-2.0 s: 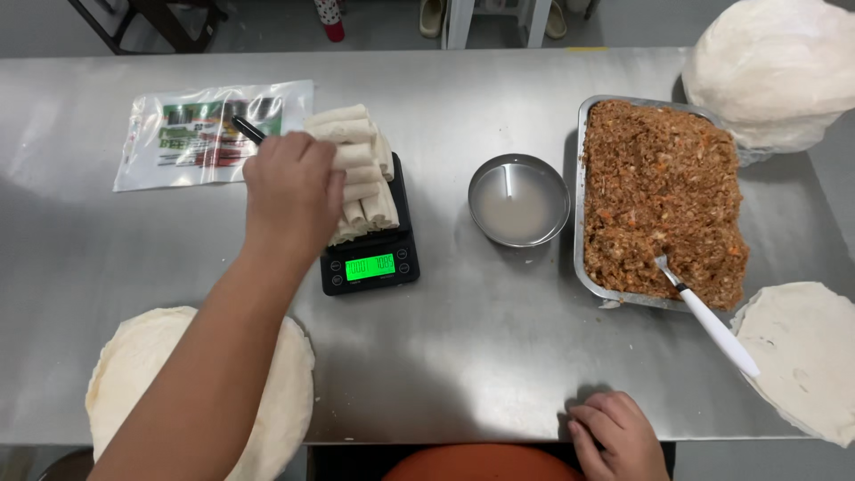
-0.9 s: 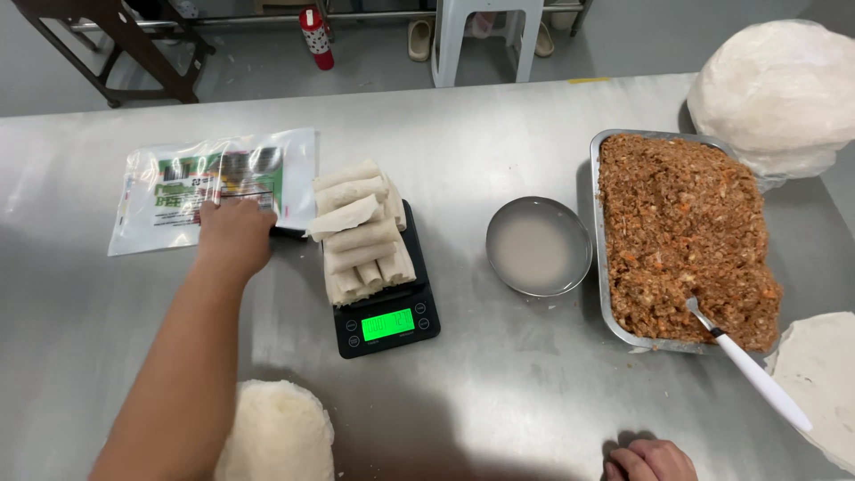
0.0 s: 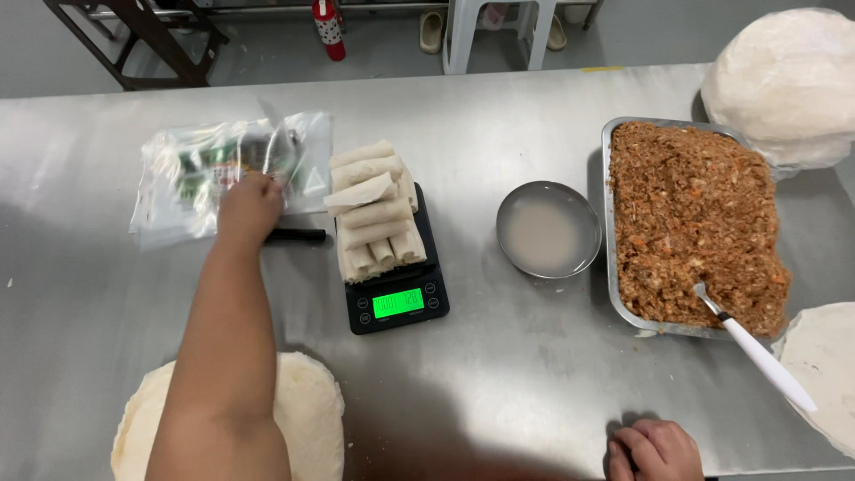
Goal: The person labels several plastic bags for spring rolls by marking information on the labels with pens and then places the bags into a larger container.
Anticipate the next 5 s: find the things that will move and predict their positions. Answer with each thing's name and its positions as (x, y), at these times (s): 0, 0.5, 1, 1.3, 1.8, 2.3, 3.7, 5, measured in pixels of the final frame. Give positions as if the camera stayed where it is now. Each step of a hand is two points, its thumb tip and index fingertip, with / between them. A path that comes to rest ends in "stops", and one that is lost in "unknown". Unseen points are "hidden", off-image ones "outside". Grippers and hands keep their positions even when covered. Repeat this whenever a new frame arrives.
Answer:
black marker: (287, 235) (287, 235) (287, 235) (287, 235) (287, 235) (287, 235) (238, 237) (612, 445)
printed clear plastic bag: (234, 171) (208, 173) (558, 419) (516, 425) (509, 411) (521, 409) (525, 409) (530, 405)
left hand: (276, 192)/(272, 213) (226, 190)/(226, 192) outside (480, 461)/(452, 466) (495, 477)/(529, 414) (464, 464)/(484, 434) (237, 226)/(228, 229) (525, 455)/(516, 394)
right hand: (615, 447)/(618, 440) (613, 449)/(617, 437) (683, 351)/(571, 379) (604, 381)/(599, 405) (651, 444)/(671, 393) (586, 456)/(578, 418) (593, 447)/(592, 415) (596, 455)/(595, 438)

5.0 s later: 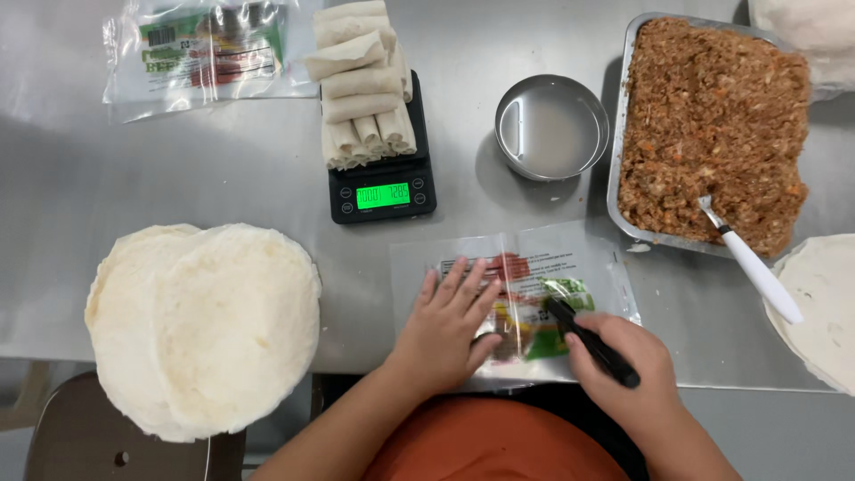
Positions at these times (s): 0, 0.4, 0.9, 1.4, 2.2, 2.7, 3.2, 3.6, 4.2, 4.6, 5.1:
black marker: (592, 342) (627, 366) (580, 450) (680, 320) (556, 348) (528, 353) (582, 335) (577, 358) (580, 353) (606, 342) (573, 359)
printed clear plastic bag: (514, 307) (504, 305) (505, 291) stops
left hand: (503, 347)/(501, 290) (500, 354)/(507, 301) (525, 423)/(516, 404) (418, 341)/(389, 356) (416, 316)/(381, 304) stops
right hand: (574, 348)/(575, 333) (600, 360)/(603, 354) (528, 430)/(540, 414) (645, 362)/(641, 343) (499, 331)/(518, 342) (477, 329)/(497, 348) (527, 320)/(548, 328) (517, 335)/(535, 345) (521, 331)/(539, 341) (548, 326)/(570, 337) (511, 333)/(536, 355)

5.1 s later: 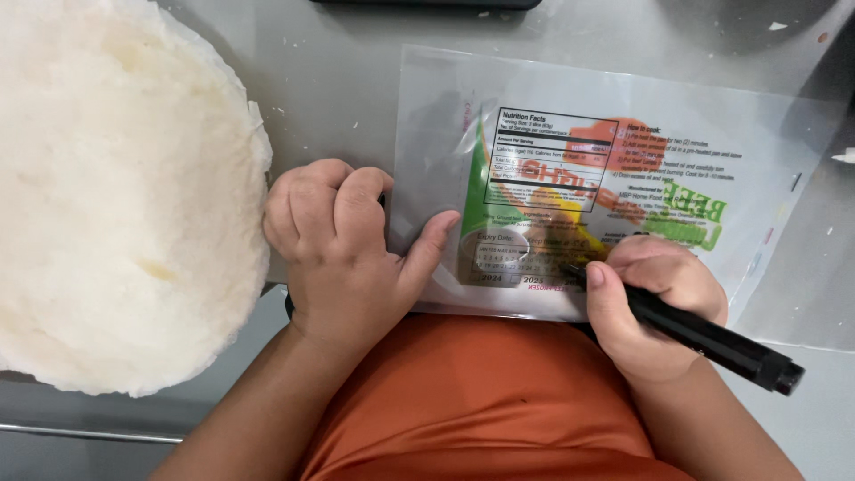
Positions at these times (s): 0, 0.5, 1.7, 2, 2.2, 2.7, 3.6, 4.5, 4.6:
black marker: (684, 329) (698, 344) (694, 331) (676, 330) (678, 331) (695, 346) (748, 308) (745, 325) (738, 338)
right hand: (592, 268)/(624, 309) (611, 288)/(643, 313) (599, 274)/(622, 314) (583, 266)/(609, 316) (581, 270)/(613, 310) (601, 291)/(636, 326) (694, 275)/(716, 293) (654, 268)/(681, 295) (654, 275)/(678, 309)

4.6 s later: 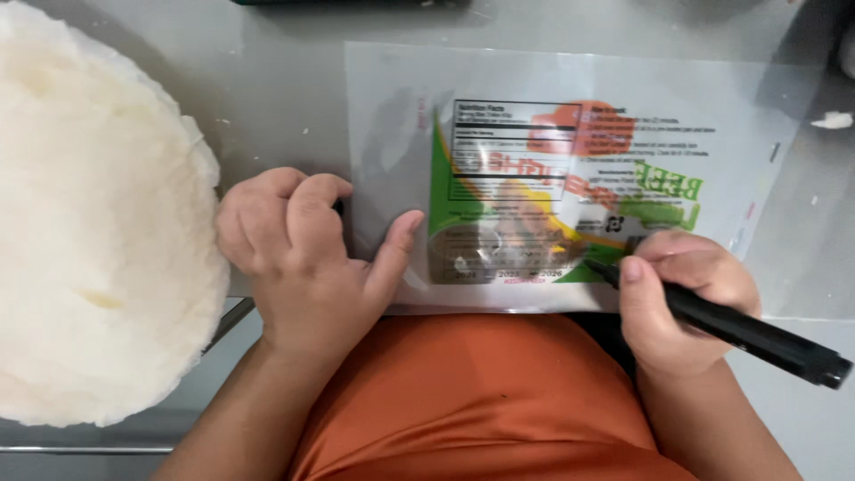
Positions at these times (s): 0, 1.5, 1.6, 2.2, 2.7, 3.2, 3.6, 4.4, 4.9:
black marker: (721, 321) (720, 327) (717, 327) (738, 325) (744, 322) outside (579, 450) outside outside
left hand: (412, 222)/(339, 200) (420, 220)/(344, 198) (419, 220)/(343, 199) (418, 219)/(344, 200) (416, 219)/(341, 198) (477, 337)/(485, 288) (513, 434)/(490, 413) outside outside
right hand: (633, 261)/(660, 294) (634, 266)/(664, 294) (631, 263)/(660, 297) (646, 263)/(672, 295) (662, 263)/(687, 288) (583, 375)/(600, 350) outside/(657, 393) (672, 308)/(693, 288) (642, 300)/(665, 272)

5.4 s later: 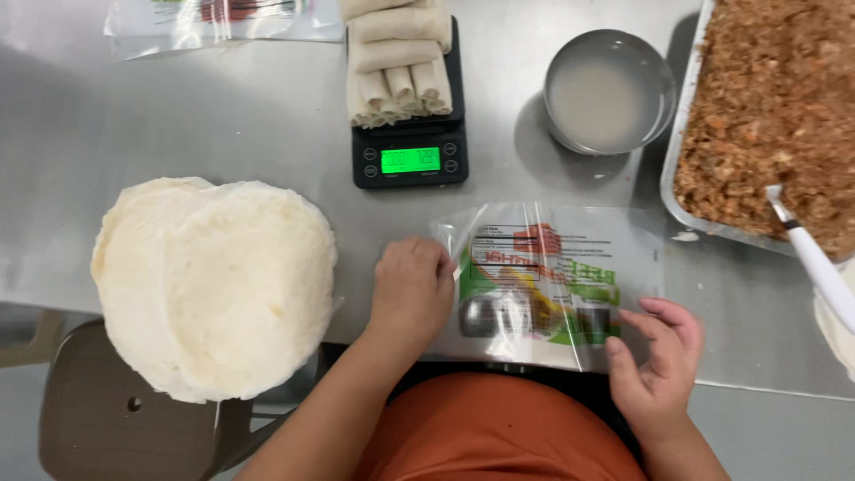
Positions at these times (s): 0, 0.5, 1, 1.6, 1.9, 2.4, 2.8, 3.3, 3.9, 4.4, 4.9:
white marker with black markings: hidden hidden hidden hidden outside outside (25, 126) (547, 419) (700, 301) (624, 320) (630, 344)
printed clear plastic bag: (541, 285) (532, 288) (551, 288) (540, 280) (524, 268) stops
left hand: (447, 271)/(441, 277) (428, 305)/(440, 303) (458, 301)/(467, 303) (429, 291)/(412, 257) outside/(16, 169) outside outside (454, 424)/(465, 389) (435, 308)/(404, 307) (432, 301)/(397, 283) (434, 297)/(400, 284)
right hand: (617, 347)/(629, 322) (645, 336)/(642, 323) (604, 315)/(590, 319) (530, 352)/(520, 317) (194, 319)/(191, 280) unknown

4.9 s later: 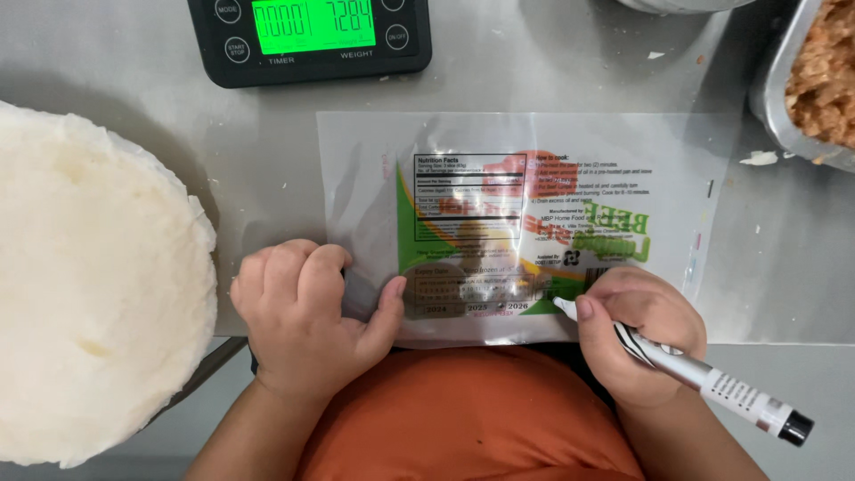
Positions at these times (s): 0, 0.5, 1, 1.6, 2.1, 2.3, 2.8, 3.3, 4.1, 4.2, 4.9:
white marker with black markings: (681, 367) (675, 368) (685, 364) (697, 356) (712, 318) (720, 322) (670, 347) (690, 339) (822, 356) (842, 370) outside
printed clear plastic bag: hidden hidden hidden hidden hidden hidden outside outside (534, 278) (566, 290) (523, 259)
left hand: (396, 287)/(342, 271) (396, 285)/(341, 268) (395, 282)/(340, 267) (396, 281)/(340, 265) (395, 282)/(339, 267) (360, 308)/(334, 307) outside outside (622, 442)/(598, 411) (585, 408)/(598, 367) (444, 318)/(461, 311)
right hand: (584, 299)/(603, 329) (578, 296)/(592, 336) (585, 292)/(610, 333) (600, 292)/(629, 338) (653, 288)/(675, 309) (633, 283)/(656, 307) (636, 328)/(632, 295) (667, 309)/(711, 263) (713, 294)/(782, 276) (740, 299)/(807, 284) (820, 387)/(831, 333)

